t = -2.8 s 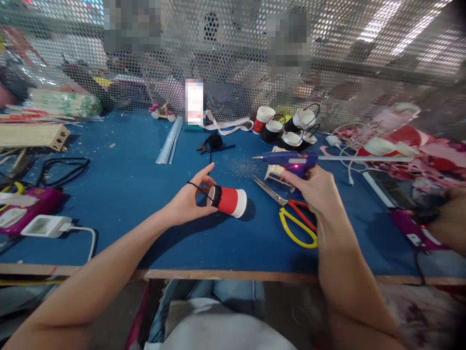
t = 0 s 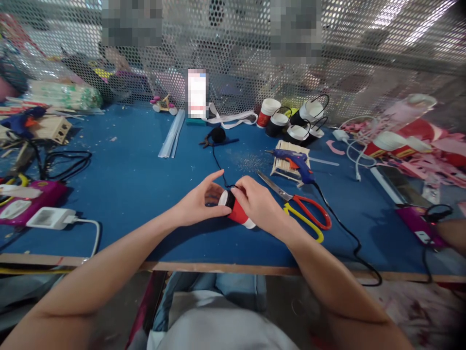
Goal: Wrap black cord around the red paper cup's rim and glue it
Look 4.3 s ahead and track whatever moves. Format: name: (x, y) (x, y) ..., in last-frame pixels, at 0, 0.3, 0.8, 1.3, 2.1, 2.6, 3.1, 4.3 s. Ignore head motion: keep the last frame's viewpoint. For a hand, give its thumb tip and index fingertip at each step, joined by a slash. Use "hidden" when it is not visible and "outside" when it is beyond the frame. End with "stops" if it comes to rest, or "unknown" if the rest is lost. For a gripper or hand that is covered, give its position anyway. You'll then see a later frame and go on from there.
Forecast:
red and white paper cup: (237, 211) (238, 210) (240, 211) (237, 214) (245, 208) (257, 230) (243, 202) (237, 191)
blue hot glue gun: (294, 159) (294, 159) (294, 159) (294, 159) (294, 159) (294, 159) (293, 158) (275, 194)
black cord: (223, 176) (222, 177) (225, 177) (224, 179) (228, 167) (225, 186) (213, 182) (209, 175)
left hand: (231, 211)/(227, 172) (229, 210)/(226, 172) (229, 214)/(230, 171) (230, 213)/(229, 173) (237, 208)/(232, 176) (243, 231)/(249, 175) (234, 204)/(221, 157) (229, 197)/(220, 151)
right hand: (234, 189)/(238, 194) (234, 190)/(239, 195) (234, 189)/(239, 195) (233, 192)/(239, 197) (233, 173)/(237, 178) (241, 156)/(243, 162) (292, 167)/(297, 168) (269, 201)/(264, 203)

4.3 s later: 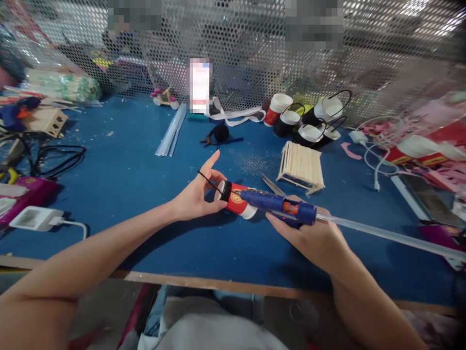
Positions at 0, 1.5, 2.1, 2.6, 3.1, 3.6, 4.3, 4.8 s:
blue hot glue gun: (280, 205) (280, 211) (280, 215) (283, 209) (284, 210) (282, 208) (275, 219) (284, 210)
left hand: (228, 204)/(220, 152) (225, 207)/(223, 154) (225, 209)/(225, 155) (223, 211)/(226, 158) (222, 214)/(227, 162) (223, 212)/(226, 159) (225, 208)/(221, 154) (224, 213)/(225, 159)
right hand: (273, 213)/(268, 215) (272, 219)/(273, 218) (276, 220)/(269, 222) (280, 218)/(271, 219) (279, 217)/(270, 218) (277, 218)/(268, 219) (272, 225)/(269, 227) (279, 217)/(273, 219)

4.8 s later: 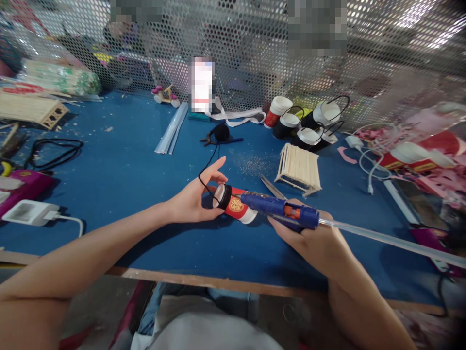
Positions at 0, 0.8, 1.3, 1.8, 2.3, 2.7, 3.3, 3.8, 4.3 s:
red and white paper cup: (235, 203) (235, 199) (235, 200) (237, 204) (233, 199) (234, 202) (234, 214) (239, 214) (241, 220)
blue hot glue gun: (282, 209) (277, 215) (280, 212) (275, 198) (306, 154) (300, 156) (314, 167) stops
black cord: (203, 182) (205, 181) (204, 181) (203, 184) (203, 179) (204, 181) (208, 179) (229, 174) (228, 174)
left hand: (223, 211)/(226, 158) (222, 207)/(223, 155) (223, 208)/(224, 156) (223, 212)/(229, 161) (222, 206)/(219, 154) (222, 207)/(220, 158) (227, 214)/(225, 162) (225, 221)/(232, 169) (225, 228)/(238, 179)
right hand: (278, 216)/(271, 218) (271, 223)/(270, 225) (276, 220)/(270, 223) (268, 205)/(265, 207) (299, 164)/(305, 175) (302, 160)/(311, 167) (218, 190)/(217, 198) (235, 185)/(239, 193) (235, 188)/(239, 196)

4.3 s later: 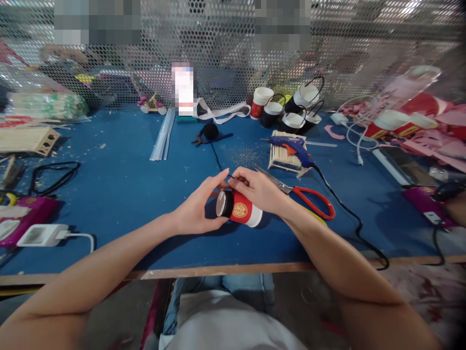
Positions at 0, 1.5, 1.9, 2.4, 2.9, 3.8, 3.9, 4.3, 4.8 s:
red and white paper cup: (240, 208) (239, 204) (236, 205) (234, 206) (241, 212) (250, 249) (247, 230) (238, 207) (237, 203)
blue hot glue gun: (291, 146) (291, 146) (291, 146) (291, 146) (291, 146) (291, 146) (291, 146) (291, 145) (297, 129)
black cord: (221, 168) (226, 167) (223, 168) (222, 169) (220, 167) (209, 198) (206, 197) (202, 188) (202, 187)
left hand: (226, 218)/(229, 171) (226, 215)/(227, 169) (228, 209)/(226, 169) (227, 207)/(224, 173) (231, 216)/(231, 181) (234, 248)/(238, 180) (233, 233)/(225, 167) (227, 210)/(213, 158) (226, 207)/(212, 157)
right hand: (229, 180)/(235, 187) (231, 182)/(236, 187) (230, 182)/(234, 188) (229, 183)/(231, 188) (224, 158)/(227, 165) (222, 145)/(221, 151) (247, 137)/(246, 144) (299, 157)/(299, 159) (295, 149)/(303, 137)

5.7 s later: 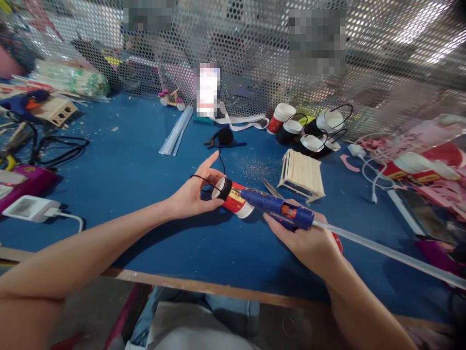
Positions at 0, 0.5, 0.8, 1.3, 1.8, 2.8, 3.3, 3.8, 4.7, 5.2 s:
blue hot glue gun: (280, 208) (275, 217) (272, 219) (275, 218) (276, 218) (279, 216) (282, 215) (281, 209) (278, 219) (276, 222)
right hand: (270, 213)/(266, 214) (272, 220)/(263, 219) (267, 225)/(264, 221) (268, 225)/(266, 221) (271, 224)/(266, 222) (274, 223)/(269, 224) (275, 217)/(268, 219) (270, 215)/(271, 216) (275, 224)/(265, 225) (274, 227)/(263, 226)

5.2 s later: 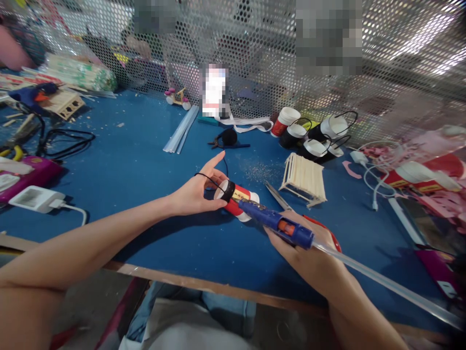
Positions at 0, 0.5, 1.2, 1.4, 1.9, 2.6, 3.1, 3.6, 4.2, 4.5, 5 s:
red and white paper cup: (237, 199) (237, 200) (237, 201) (237, 202) (239, 205) (238, 201) (238, 201) (237, 198) (242, 212) (245, 218) (245, 220)
blue hot glue gun: (279, 224) (280, 222) (283, 218) (284, 216) (283, 208) (294, 186) (310, 166) (320, 177) stops
black cord: (205, 175) (205, 176) (205, 178) (206, 179) (206, 182) (205, 183) (204, 182) (204, 182) (228, 176) (233, 176) (234, 181)
left hand: (227, 204)/(225, 153) (226, 204)/(225, 153) (226, 207)/(231, 156) (225, 209)/(231, 157) (224, 212)/(234, 159) (222, 209)/(233, 159) (223, 208)/(232, 158) (222, 209)/(232, 158) (225, 216)/(239, 170) (226, 222)/(241, 170) (228, 226)/(246, 183)
right hand: (276, 229)/(265, 227) (276, 228)/(266, 227) (277, 225)/(271, 224) (279, 221)/(271, 222) (274, 215)/(269, 216) (280, 198)/(286, 203) (306, 169)/(313, 181) (228, 195)/(233, 188) (247, 186)/(252, 194) (245, 187)/(251, 195) (243, 190)/(246, 199)

